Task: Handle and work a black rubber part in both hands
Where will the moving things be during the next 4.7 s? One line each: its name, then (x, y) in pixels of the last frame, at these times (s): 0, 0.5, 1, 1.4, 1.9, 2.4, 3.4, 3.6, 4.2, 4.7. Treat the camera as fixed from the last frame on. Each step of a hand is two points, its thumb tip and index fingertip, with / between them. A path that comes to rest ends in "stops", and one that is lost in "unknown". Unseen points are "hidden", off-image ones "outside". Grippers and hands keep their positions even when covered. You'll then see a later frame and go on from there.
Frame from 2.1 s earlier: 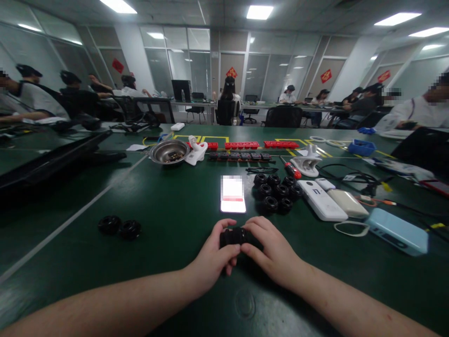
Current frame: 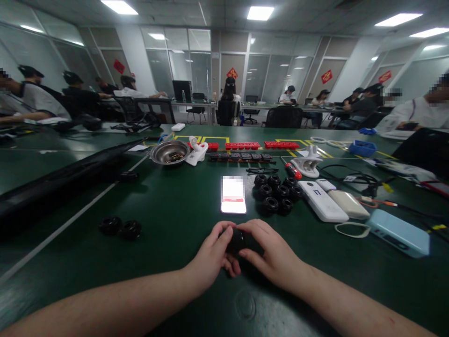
black rubber wheel assembly: (238, 241) (237, 243) (236, 241) (235, 241) (235, 241) (234, 240) (226, 239) (232, 237) (238, 238) (236, 240)
left hand: (235, 228)/(236, 228) (236, 234)/(236, 227) (238, 239)/(233, 224) (238, 236)/(234, 227) (240, 238)/(233, 224) (237, 240)/(235, 227) (228, 231)/(224, 220) (239, 238)/(232, 218) (243, 233)/(243, 227) (240, 234)/(238, 225)
right hand: (243, 249)/(237, 233) (241, 249)/(241, 242) (240, 250)/(243, 242) (240, 250)/(240, 240) (240, 253)/(235, 235) (241, 251)/(238, 236) (236, 256)/(234, 235) (248, 227)/(246, 250) (245, 248)/(244, 220) (244, 251)/(242, 240)

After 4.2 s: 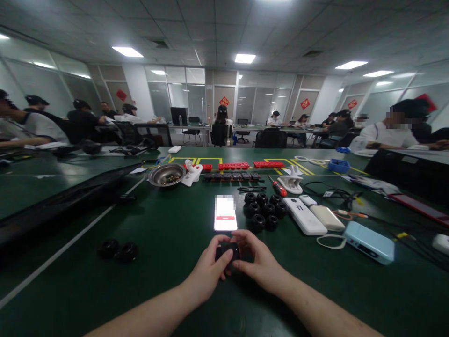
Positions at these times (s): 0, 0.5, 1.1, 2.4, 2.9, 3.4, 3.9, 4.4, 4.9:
left hand: (231, 248)/(232, 242) (229, 249)/(228, 241) (229, 249)/(227, 240) (232, 255)/(229, 244) (229, 250)/(226, 241) (229, 250)/(230, 249) (229, 248)/(233, 252) stops
right hand: (233, 261)/(232, 235) (233, 264)/(231, 254) (234, 267)/(232, 255) (238, 251)/(240, 261) (236, 264)/(234, 252) (238, 269)/(229, 246) (237, 265)/(230, 248) (239, 262)/(232, 242) (239, 265)/(234, 249)

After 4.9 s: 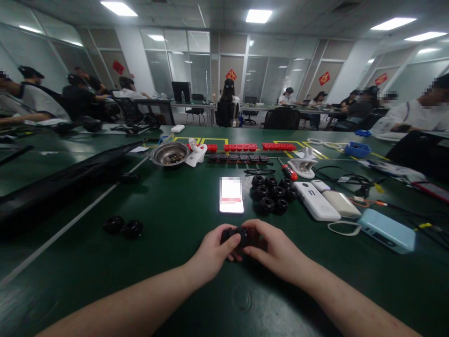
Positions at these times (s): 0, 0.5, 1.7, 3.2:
right hand: (247, 248)/(242, 232) (248, 245)/(242, 230) (247, 232)/(250, 248) (247, 234)/(248, 246)

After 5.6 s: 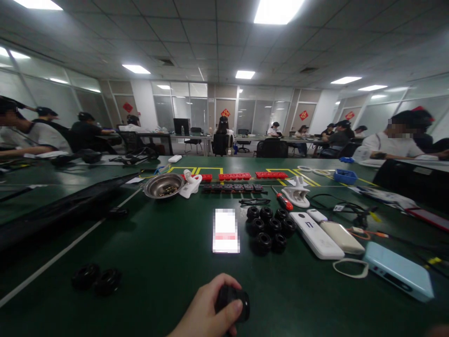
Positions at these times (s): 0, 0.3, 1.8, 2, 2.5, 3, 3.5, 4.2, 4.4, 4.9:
black rubber wheel assembly: (233, 302) (230, 299) (230, 288) stops
left hand: (241, 298)/(240, 291) (239, 296)/(238, 288) (233, 284)/(231, 276) (234, 287)/(233, 274) (233, 282)/(230, 269) (235, 285)/(233, 278) (235, 282)/(230, 270) (230, 277)/(232, 279) (235, 285)/(232, 278) (236, 287)/(233, 279)

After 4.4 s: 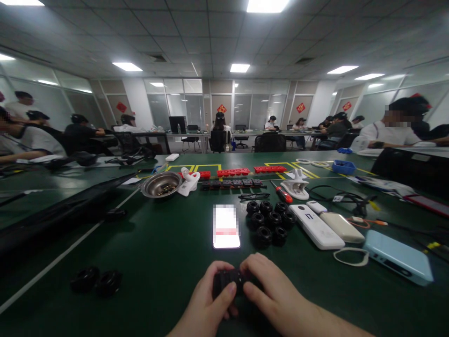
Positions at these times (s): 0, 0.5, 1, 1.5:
left hand: (236, 280)/(233, 273) (237, 283)/(235, 274) (241, 290)/(237, 269) (238, 280)/(237, 276)
right hand: (240, 285)/(242, 281) (239, 290)/(242, 285) (241, 283)/(244, 281) (241, 305)/(238, 278)

